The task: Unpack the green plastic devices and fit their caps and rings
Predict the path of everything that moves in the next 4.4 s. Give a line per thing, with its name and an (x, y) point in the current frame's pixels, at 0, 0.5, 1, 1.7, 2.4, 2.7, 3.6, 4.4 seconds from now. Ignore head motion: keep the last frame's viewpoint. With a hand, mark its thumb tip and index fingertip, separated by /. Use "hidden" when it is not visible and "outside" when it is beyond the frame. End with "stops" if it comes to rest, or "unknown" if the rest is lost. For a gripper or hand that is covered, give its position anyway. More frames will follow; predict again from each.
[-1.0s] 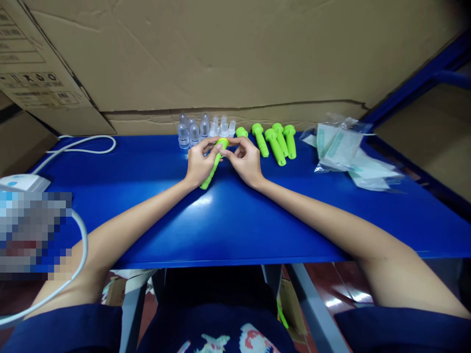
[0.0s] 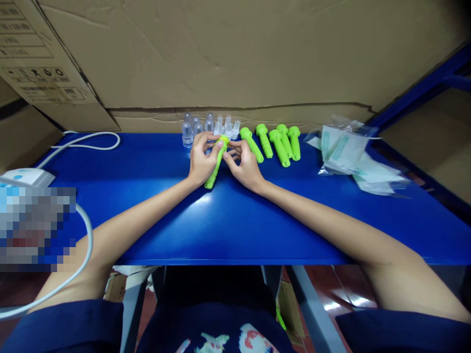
left hand: (225, 142)/(220, 140) (226, 142)/(220, 141) (226, 144)/(219, 143) (227, 144)/(218, 144) (229, 145)/(227, 146) (228, 146)/(228, 144) (229, 145)/(228, 146) (230, 144)/(226, 141)
right hand: (221, 155)/(226, 146) (224, 150)/(228, 145) (226, 147)/(220, 152) (222, 151)/(227, 155) (226, 153)/(226, 154) (227, 155)/(228, 155) (225, 155)/(228, 154) (234, 143)/(233, 151)

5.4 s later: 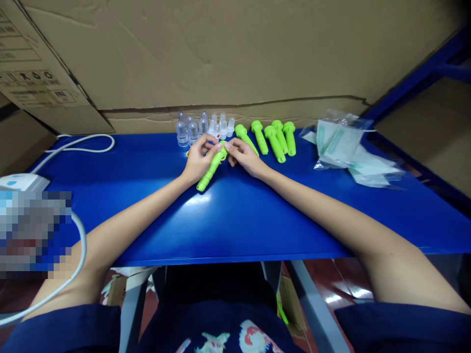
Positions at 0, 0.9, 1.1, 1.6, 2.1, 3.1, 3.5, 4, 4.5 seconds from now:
green plastic device: (212, 167) (211, 167) (211, 167) (212, 168) (213, 164) (220, 165) (222, 163) (228, 163) (229, 163)
left hand: (225, 145)/(217, 145) (226, 146)/(220, 147) (225, 146)/(220, 147) (224, 146)/(220, 147) (223, 142)/(218, 142) (220, 143)/(224, 145) (223, 141)/(226, 145) (223, 140)/(224, 146) (224, 143)/(229, 146)
right hand: (224, 144)/(227, 151) (224, 145)/(226, 152) (223, 149)/(225, 152) (223, 149)/(224, 152) (224, 146)/(224, 149) (214, 158)/(219, 146) (214, 156)/(224, 148) stops

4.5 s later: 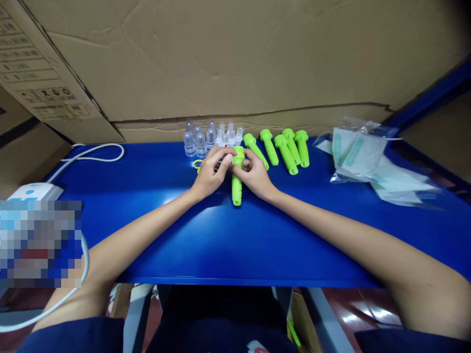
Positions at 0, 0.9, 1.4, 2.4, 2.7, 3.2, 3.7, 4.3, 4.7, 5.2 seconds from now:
green plastic device: (237, 176) (231, 169) (232, 173) (240, 175) (243, 175) (239, 171) (237, 167) (249, 156) (251, 157) (246, 153)
left hand: (232, 156)/(237, 158) (228, 154)/(232, 146) (228, 153)/(228, 147) (229, 154)/(230, 148) (229, 153)/(231, 148) (229, 154)/(232, 147) (228, 153)/(232, 144) (228, 153)/(233, 149) (226, 153)/(233, 151) (222, 150)/(230, 152)
right hand: (224, 166)/(233, 156) (228, 162)/(237, 139) (223, 167)/(238, 148) (226, 164)/(234, 148) (226, 164)/(233, 148) (229, 161)/(230, 145) (233, 166)/(235, 144) (252, 155)/(257, 146) (252, 161)/(260, 156) (254, 151)/(260, 148)

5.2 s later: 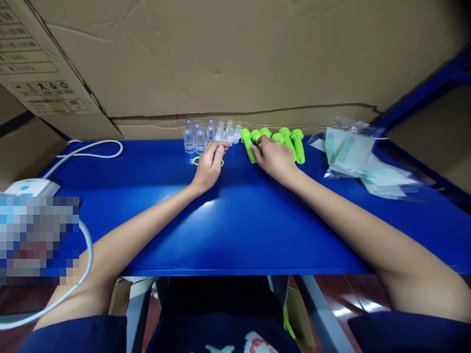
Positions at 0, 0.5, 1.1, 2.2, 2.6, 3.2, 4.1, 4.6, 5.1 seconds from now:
green plastic device: (249, 146) (263, 144) stops
green plastic device: (257, 138) (260, 143) (233, 143) (223, 151) (223, 152) (225, 152) (232, 158) stops
yellow ring: (219, 162) (219, 162) (211, 139) (207, 146) (207, 147) (211, 146) (216, 149) (219, 149) (221, 148)
left hand: (224, 145)/(230, 148) (221, 157)/(220, 158) (209, 135)/(207, 140) (205, 138)/(205, 144) (205, 144)/(210, 142) (209, 138)/(215, 140) (218, 144)/(225, 141) (221, 145)/(228, 137) (219, 142)/(225, 134)
right hand: (253, 148)/(259, 145) (258, 150)/(264, 148) (242, 154)/(238, 141) (241, 157)/(232, 149) (240, 159)/(231, 151) (239, 159)/(232, 151) (233, 168)/(230, 154) stops

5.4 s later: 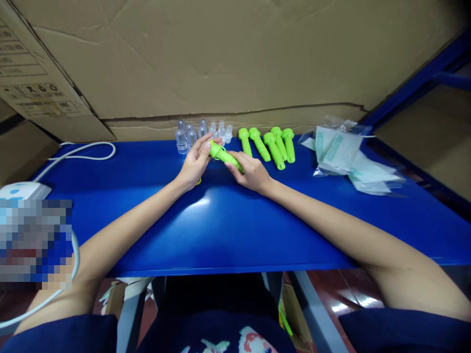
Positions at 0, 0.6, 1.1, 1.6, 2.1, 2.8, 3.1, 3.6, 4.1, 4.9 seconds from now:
yellow ring: (212, 148) (211, 148) (212, 148) (213, 146) (206, 149) (209, 155) (203, 151) (202, 151) (203, 151) (210, 150)
left hand: (210, 142)/(216, 135) (210, 142)/(218, 136) (212, 141)/(220, 136) (210, 136)/(220, 134) (206, 132)/(217, 141) (211, 137)/(217, 147) (215, 142)/(217, 146) (215, 141)/(219, 145) (214, 140)/(219, 146) (226, 147)/(223, 142)
right hand: (226, 165)/(222, 154) (225, 166)/(221, 155) (225, 165)/(222, 155) (225, 164)/(222, 154) (222, 168)/(218, 158) (222, 170)/(218, 160) (221, 169)/(218, 161) (221, 169)/(218, 161) (221, 167)/(219, 158) (218, 173)/(214, 144)

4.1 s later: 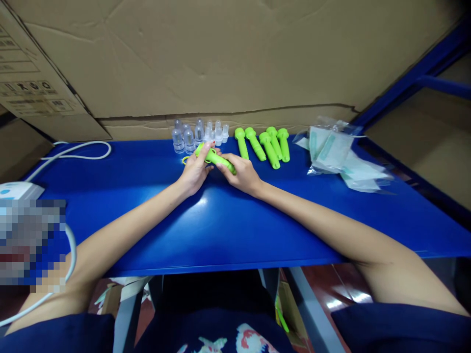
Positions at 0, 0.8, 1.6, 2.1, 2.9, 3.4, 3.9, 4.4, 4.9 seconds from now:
green plastic device: (216, 159) (219, 163) (229, 156) stops
yellow ring: (199, 150) (207, 149) (224, 137) stops
left hand: (210, 139)/(216, 145) (222, 146)/(219, 142) (230, 165)/(220, 130) (231, 167)/(217, 131) (232, 166)/(219, 134) (231, 166)/(219, 135) (226, 162)/(220, 134) (225, 162)/(220, 135) (224, 160)/(220, 138)
right hand: (217, 166)/(216, 157) (215, 172)/(210, 143) (218, 161)/(229, 129) (219, 161)/(228, 129) (219, 161)/(229, 129) (219, 161)/(227, 131) stops

